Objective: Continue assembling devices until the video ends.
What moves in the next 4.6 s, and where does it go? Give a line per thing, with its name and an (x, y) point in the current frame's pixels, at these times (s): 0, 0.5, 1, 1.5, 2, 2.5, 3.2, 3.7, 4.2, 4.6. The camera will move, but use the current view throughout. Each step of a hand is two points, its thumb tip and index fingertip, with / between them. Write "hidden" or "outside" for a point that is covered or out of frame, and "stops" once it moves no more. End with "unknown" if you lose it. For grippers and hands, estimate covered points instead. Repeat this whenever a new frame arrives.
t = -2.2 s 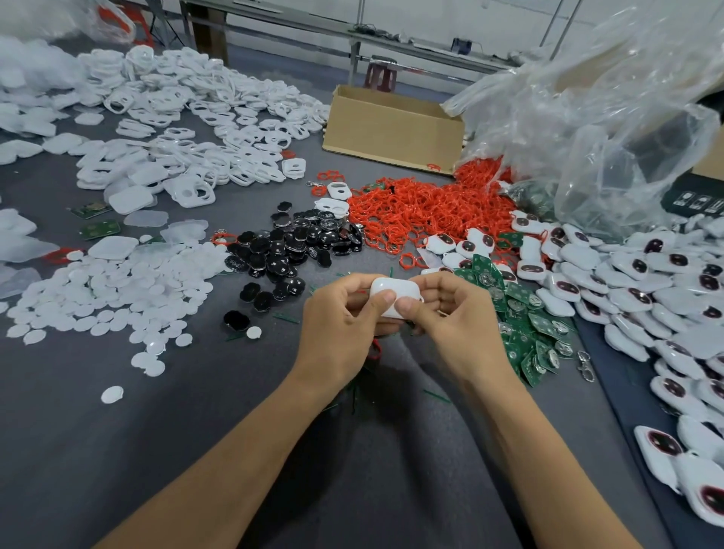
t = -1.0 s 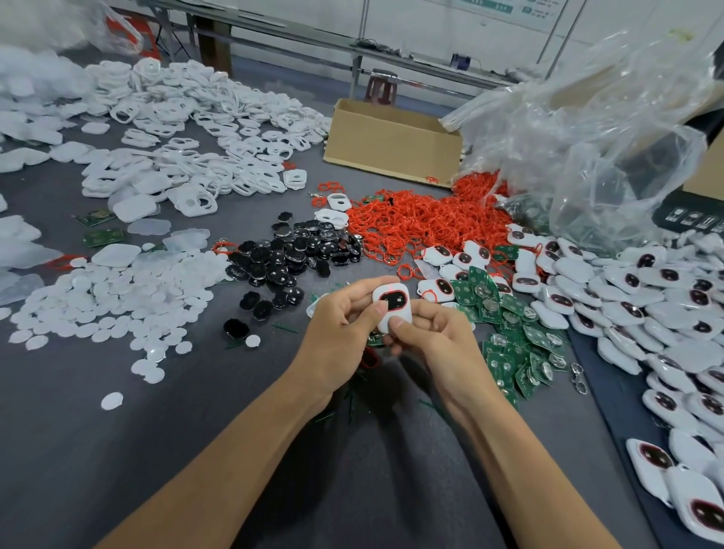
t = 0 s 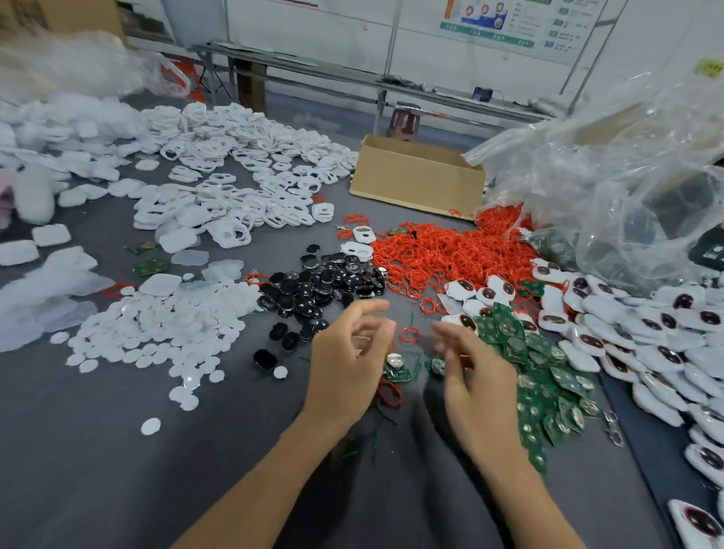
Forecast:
white front shell with cutouts: (228, 232) (250, 223) (269, 214) (394, 345) (381, 338) (399, 332) (394, 338) (415, 351) (413, 355) (411, 356)
red oval ring: (450, 331) (450, 331) (450, 331) (450, 331) (439, 322) (424, 340) (417, 350) (418, 338) (417, 338) (413, 335)
left hand: (390, 322)/(392, 309) (237, 233)/(240, 216) (277, 218)/(271, 209) (390, 333)/(390, 328) (401, 325)/(410, 317) (417, 335)/(427, 323) (415, 340)/(414, 343) (416, 356)/(413, 315) (406, 333)/(425, 332) (407, 332)/(426, 332)
right hand: (448, 352)/(429, 326) (432, 364)/(410, 336) (439, 352)/(427, 328) (449, 343)/(450, 345) (431, 332)/(430, 339) (424, 341)/(416, 358) (421, 347)/(418, 345) (428, 331)/(428, 331) (429, 335)/(424, 333) (423, 337)/(422, 332)

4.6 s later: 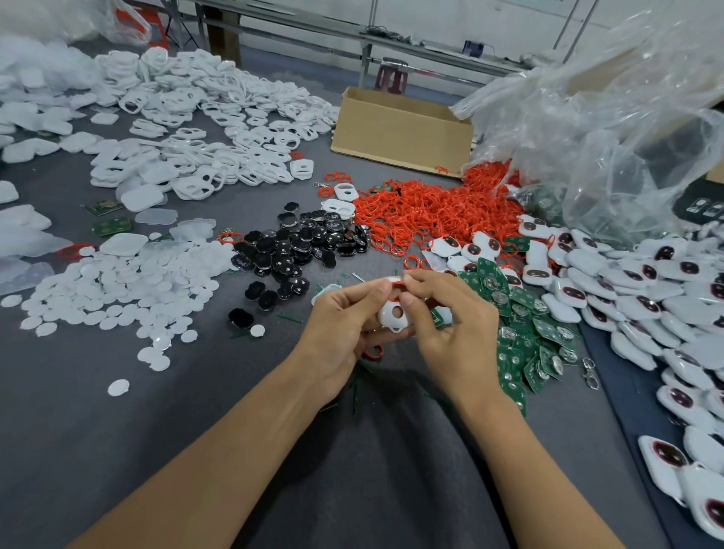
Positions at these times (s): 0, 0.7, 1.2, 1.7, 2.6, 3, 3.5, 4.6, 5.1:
white front shell with cutouts: (394, 307) (399, 303) (398, 303) (402, 287) (401, 316) (397, 313) stops
red oval ring: (397, 290) (404, 292) (403, 293) (408, 283) (404, 304) (400, 301) stops
left hand: (391, 286)/(411, 286) (394, 286)/(412, 284) (395, 287)/(413, 283) (402, 287)/(409, 261) (393, 294)/(411, 298) (390, 289)/(409, 295) (390, 288)/(410, 297) (398, 290)/(416, 292) (391, 290)/(407, 291)
right hand: (408, 292)/(407, 287) (409, 293)/(397, 275) (407, 297)/(399, 279) (411, 287)/(414, 283) (421, 301)/(410, 297) (417, 298)/(407, 293) stops

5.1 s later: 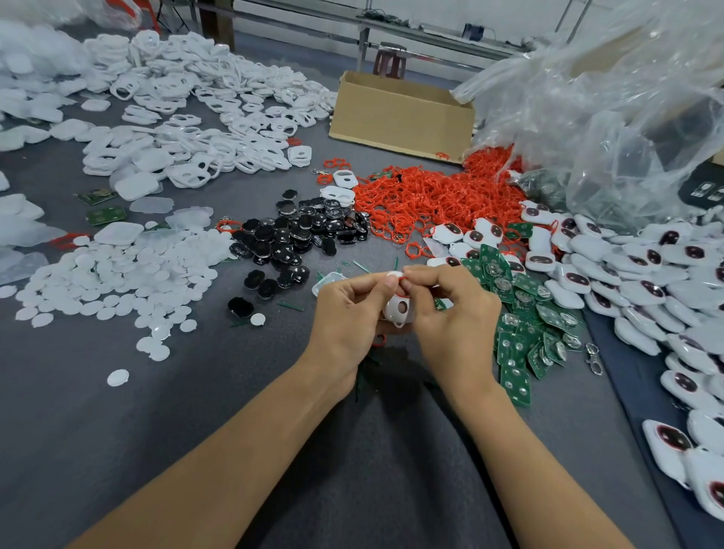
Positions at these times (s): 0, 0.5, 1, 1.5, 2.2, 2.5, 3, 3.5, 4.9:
white front shell with cutouts: (397, 301) (399, 299) (406, 296) (417, 269) (396, 315) (394, 314) (390, 313) (400, 298) (402, 296)
black oval lens: (299, 275) (299, 275) (299, 275) (299, 275) (299, 275) (320, 278) (358, 283) (398, 289) (401, 282)
left hand: (393, 277)/(410, 278) (401, 283)/(415, 274) (403, 281)/(424, 272) (401, 263)/(425, 274) (372, 300)/(371, 325) unknown
right hand: (416, 281)/(408, 276) (410, 285)/(403, 281) (416, 276)/(398, 280) (409, 272)/(404, 271) (309, 254)/(309, 254) (302, 284)/(304, 257) (314, 247)/(308, 243) (402, 283)/(397, 280) (398, 281)/(403, 274)

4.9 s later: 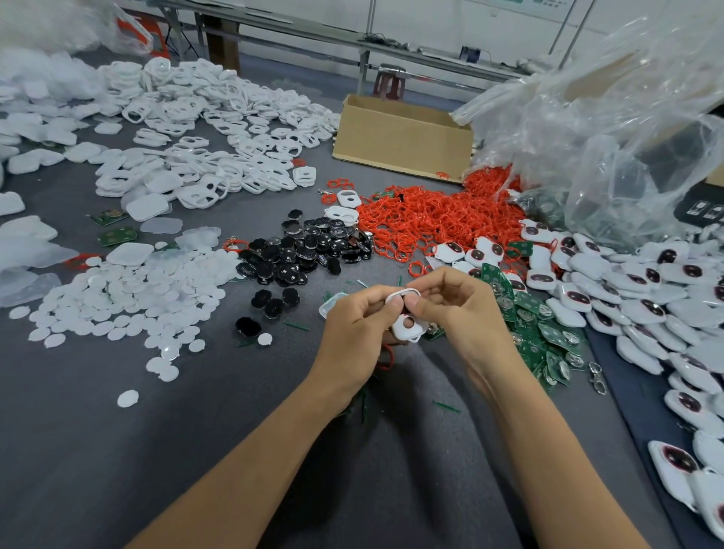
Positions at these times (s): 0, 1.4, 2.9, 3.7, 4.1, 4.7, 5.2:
white front shell with cutouts: (406, 316) (393, 294) (397, 311) (378, 301) (378, 301) (378, 297) (374, 306)
black oval lens: (405, 302) (395, 285) (386, 304) (369, 295) (370, 296) (370, 296) (362, 303)
small white round button: (265, 340) (265, 340) hidden (383, 298) (385, 300) (383, 303) (382, 305)
left hand: (399, 297)/(421, 295) (385, 283)/(396, 276) (389, 289)/(400, 297) (374, 297)/(386, 292) (373, 299)/(387, 293) (385, 300)/(388, 293) (376, 311)/(379, 300)
right hand: (402, 301)/(407, 294) (399, 294)/(389, 293) (265, 309)/(251, 305) (388, 298)/(381, 286) (385, 298)/(387, 290) (391, 300)/(389, 302) (495, 297)/(472, 270)

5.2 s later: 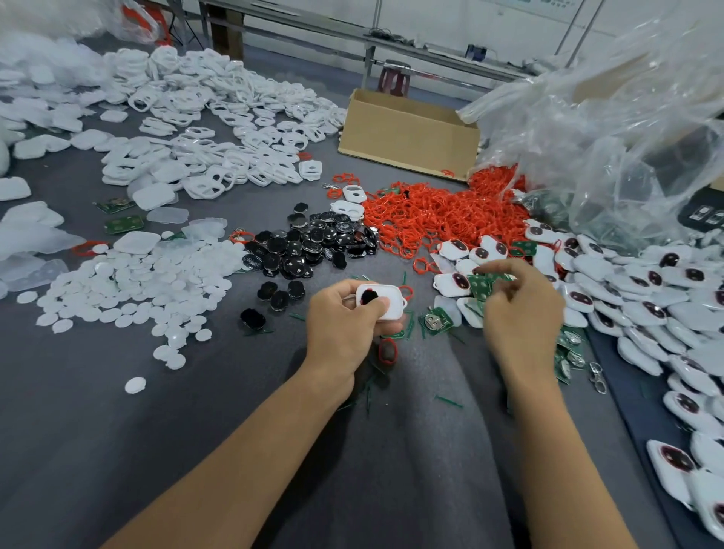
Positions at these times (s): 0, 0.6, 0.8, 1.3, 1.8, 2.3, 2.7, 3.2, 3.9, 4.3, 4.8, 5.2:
white front shell with cutouts: (380, 301) (372, 297) (373, 297) (374, 296) (374, 298) (379, 300) (382, 302) (379, 301) (396, 304) (397, 302) (394, 304) (386, 301)
black oval lens: (369, 298) (361, 294) (362, 293) (362, 293) (363, 294) (368, 297) (370, 298) (368, 298) (385, 303) (387, 301) hidden hidden
translucent plastic sheet: (447, 310) (447, 310) (447, 310) (447, 310) (456, 281) (432, 276) (439, 281) (415, 296) (408, 296) (397, 300) (394, 303) (387, 300)
white back cover: (471, 312) (471, 312) (473, 305) hidden hidden hidden hidden hidden hidden (510, 315) stops
left hand: (382, 306)/(386, 295) (374, 302)/(379, 286) (374, 302)/(380, 286) (375, 302)/(381, 285) (377, 304)/(382, 287) (381, 304)/(387, 288) (383, 305)/(389, 291) (380, 304)/(389, 292) (406, 327)/(402, 290) (407, 328)/(405, 290) (393, 303)/(407, 290) (385, 303)/(394, 291)
right hand: (501, 295)/(478, 267) (480, 320)/(472, 305) (480, 318)/(476, 309) (487, 312)/(464, 289) (470, 279)/(465, 282) (438, 289)/(432, 271) (431, 297)/(433, 280) (420, 301)/(416, 301) (425, 285)/(426, 289) (416, 292)/(415, 296) (407, 298)/(411, 303) (448, 287)/(442, 286)

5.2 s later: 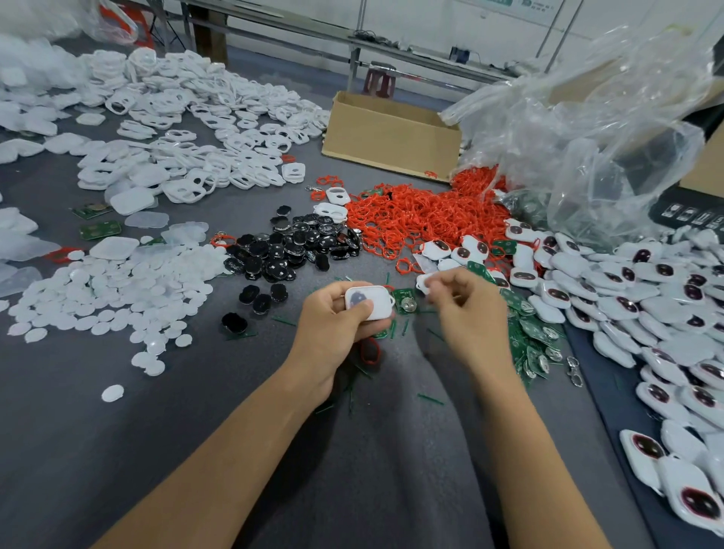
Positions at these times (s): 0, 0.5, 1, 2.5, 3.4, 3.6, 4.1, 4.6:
green circuit board: hidden (490, 351) (406, 301) (381, 306) stops
left hand: (367, 304)/(377, 292) (371, 307)/(379, 294) (374, 308)/(384, 296) (392, 331)/(387, 295) (379, 309)/(391, 296) stops
right hand: (429, 287)/(423, 286) (481, 362)/(489, 350) (419, 306)/(408, 284) (394, 313)/(386, 296) stops

